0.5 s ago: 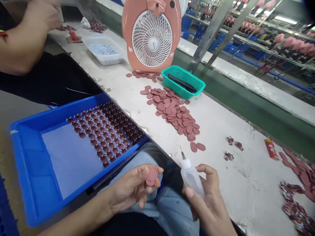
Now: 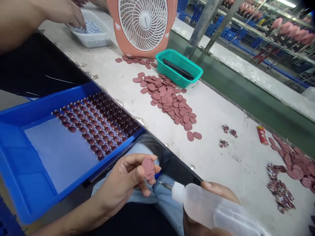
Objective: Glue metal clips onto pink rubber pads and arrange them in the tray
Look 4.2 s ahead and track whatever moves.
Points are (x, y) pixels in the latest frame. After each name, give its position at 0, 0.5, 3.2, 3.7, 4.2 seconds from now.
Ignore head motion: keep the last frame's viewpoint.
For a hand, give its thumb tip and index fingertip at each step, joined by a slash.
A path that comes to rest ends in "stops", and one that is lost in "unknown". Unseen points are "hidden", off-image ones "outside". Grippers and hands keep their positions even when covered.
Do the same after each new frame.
translucent glue bottle: (196, 185) (205, 206) (192, 142) (193, 145) (193, 145)
pink oval rubber pad: (149, 168) (147, 169) hidden hidden (158, 170)
shiny metal clip: (224, 144) (224, 144) (224, 144) (222, 141) (218, 164)

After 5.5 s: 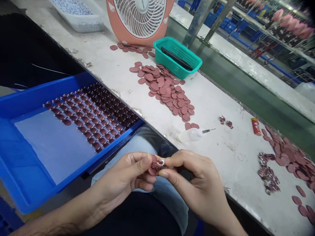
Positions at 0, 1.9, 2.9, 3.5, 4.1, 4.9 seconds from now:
pink oval rubber pad: (154, 164) (148, 169) (146, 163) (145, 139) (112, 132) (58, 126)
shiny metal clip: (159, 164) (152, 182) (149, 169) (143, 146) (107, 135) (52, 125)
left hand: (156, 154)/(159, 168) (151, 166)/(156, 169) (149, 156)/(152, 167) (138, 148)/(139, 148) (108, 133)/(112, 139) (60, 122)/(63, 132)
right hand: (159, 170)/(163, 172) (153, 188)/(148, 183) (152, 172)/(150, 171) (151, 151)/(148, 145) (120, 157)/(119, 150) unknown

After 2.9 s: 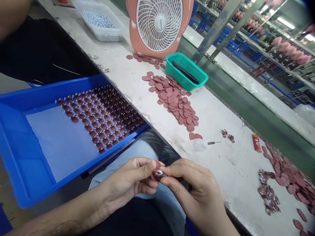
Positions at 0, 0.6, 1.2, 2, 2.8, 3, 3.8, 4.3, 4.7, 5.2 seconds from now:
translucent glue bottle: (195, 146) (195, 146) (195, 146) (195, 146) (204, 155) (219, 170) (198, 166) (224, 207) (217, 201) (220, 201)
pink oval rubber pad: (156, 168) (157, 145) (125, 135) (70, 122) (88, 122) stops
shiny metal clip: (159, 173) (155, 150) (119, 137) (64, 121) (84, 121) stops
pink oval rubber pad: hidden hidden hidden hidden (179, 123) (171, 138) (165, 153) (168, 161) (167, 161) (165, 160)
left hand: (160, 161)/(159, 172) (150, 152)/(147, 153) (120, 135)/(121, 140) (72, 119)/(72, 129) (176, 149)/(185, 130) (165, 143)/(175, 145) (169, 149)/(167, 149) (173, 160)/(173, 155) (173, 158)/(172, 156) (169, 158)/(169, 154)
right hand: (162, 176)/(160, 176) (160, 156)/(158, 150) (131, 159)/(131, 152) unknown

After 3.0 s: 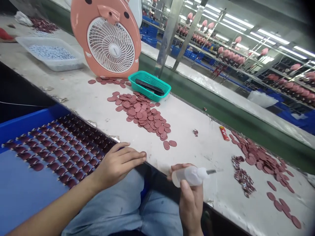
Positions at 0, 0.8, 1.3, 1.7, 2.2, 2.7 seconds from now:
translucent glue bottle: (188, 176) (170, 179) (192, 218) (184, 216) (185, 216) (183, 212)
pink oval rubber pad: (143, 155) (132, 178) (131, 187) (129, 188) stops
left hand: (139, 163)/(148, 162) (133, 172)/(137, 171) (132, 187)/(139, 178) (132, 185)/(137, 179) stops
right hand: (182, 178)/(180, 167) (166, 187)/(174, 168) outside/(181, 192) outside/(171, 192) (175, 231)/(170, 193) (174, 222)/(170, 194)

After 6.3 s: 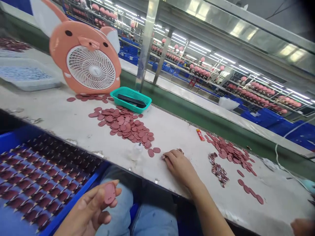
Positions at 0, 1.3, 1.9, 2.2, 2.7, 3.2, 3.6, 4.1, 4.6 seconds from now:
pink oval rubber pad: hidden (115, 209) (115, 209) (112, 212) (108, 210) (106, 209) (104, 212) (102, 214) (98, 216)
shiny metal clip: hidden (115, 207) (111, 213) (109, 220) (111, 212) (105, 217) (102, 220) (103, 218) (94, 222)
right hand: (166, 158)/(163, 157) (124, 210)/(118, 208) (122, 215)/(112, 217) (121, 221)/(108, 222) (111, 226)/(108, 201) (114, 217)/(108, 214) (112, 219)/(106, 216) (106, 233)/(107, 202) (105, 220)/(99, 221)

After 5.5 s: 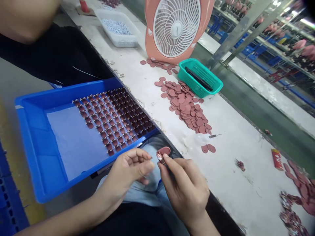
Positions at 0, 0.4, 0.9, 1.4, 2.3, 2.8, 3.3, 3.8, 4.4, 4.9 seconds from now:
translucent glue bottle: (196, 140) (196, 140) (196, 140) (196, 140) (268, 206) (211, 190) (197, 182) (237, 212) (232, 212) (226, 212)
pink oval rubber pad: (164, 151) (140, 141) (90, 130) hidden hidden hidden hidden hidden hidden hidden
shiny metal clip: (160, 157) (133, 143) (84, 129) hidden hidden hidden hidden hidden hidden hidden
pink oval rubber pad: (205, 149) (205, 149) (205, 149) (205, 149) (200, 153) (189, 184) (173, 192) (166, 167) (166, 170) (164, 170)
left hand: (158, 159)/(152, 158) (135, 142)/(133, 145) (93, 126)/(89, 129) (90, 123)/(97, 118) (201, 170)/(205, 157) (188, 202)/(194, 187) (175, 211)/(177, 186) (165, 171)/(169, 159) (171, 178)/(171, 161) (166, 177)/(168, 161)
right hand: (165, 165)/(163, 157) (141, 161)/(139, 154) (175, 165)/(170, 159) (191, 159)/(206, 152) (245, 196)/(244, 188) (192, 189)/(193, 178) (185, 186)/(183, 169) (253, 234)/(217, 186) unknown

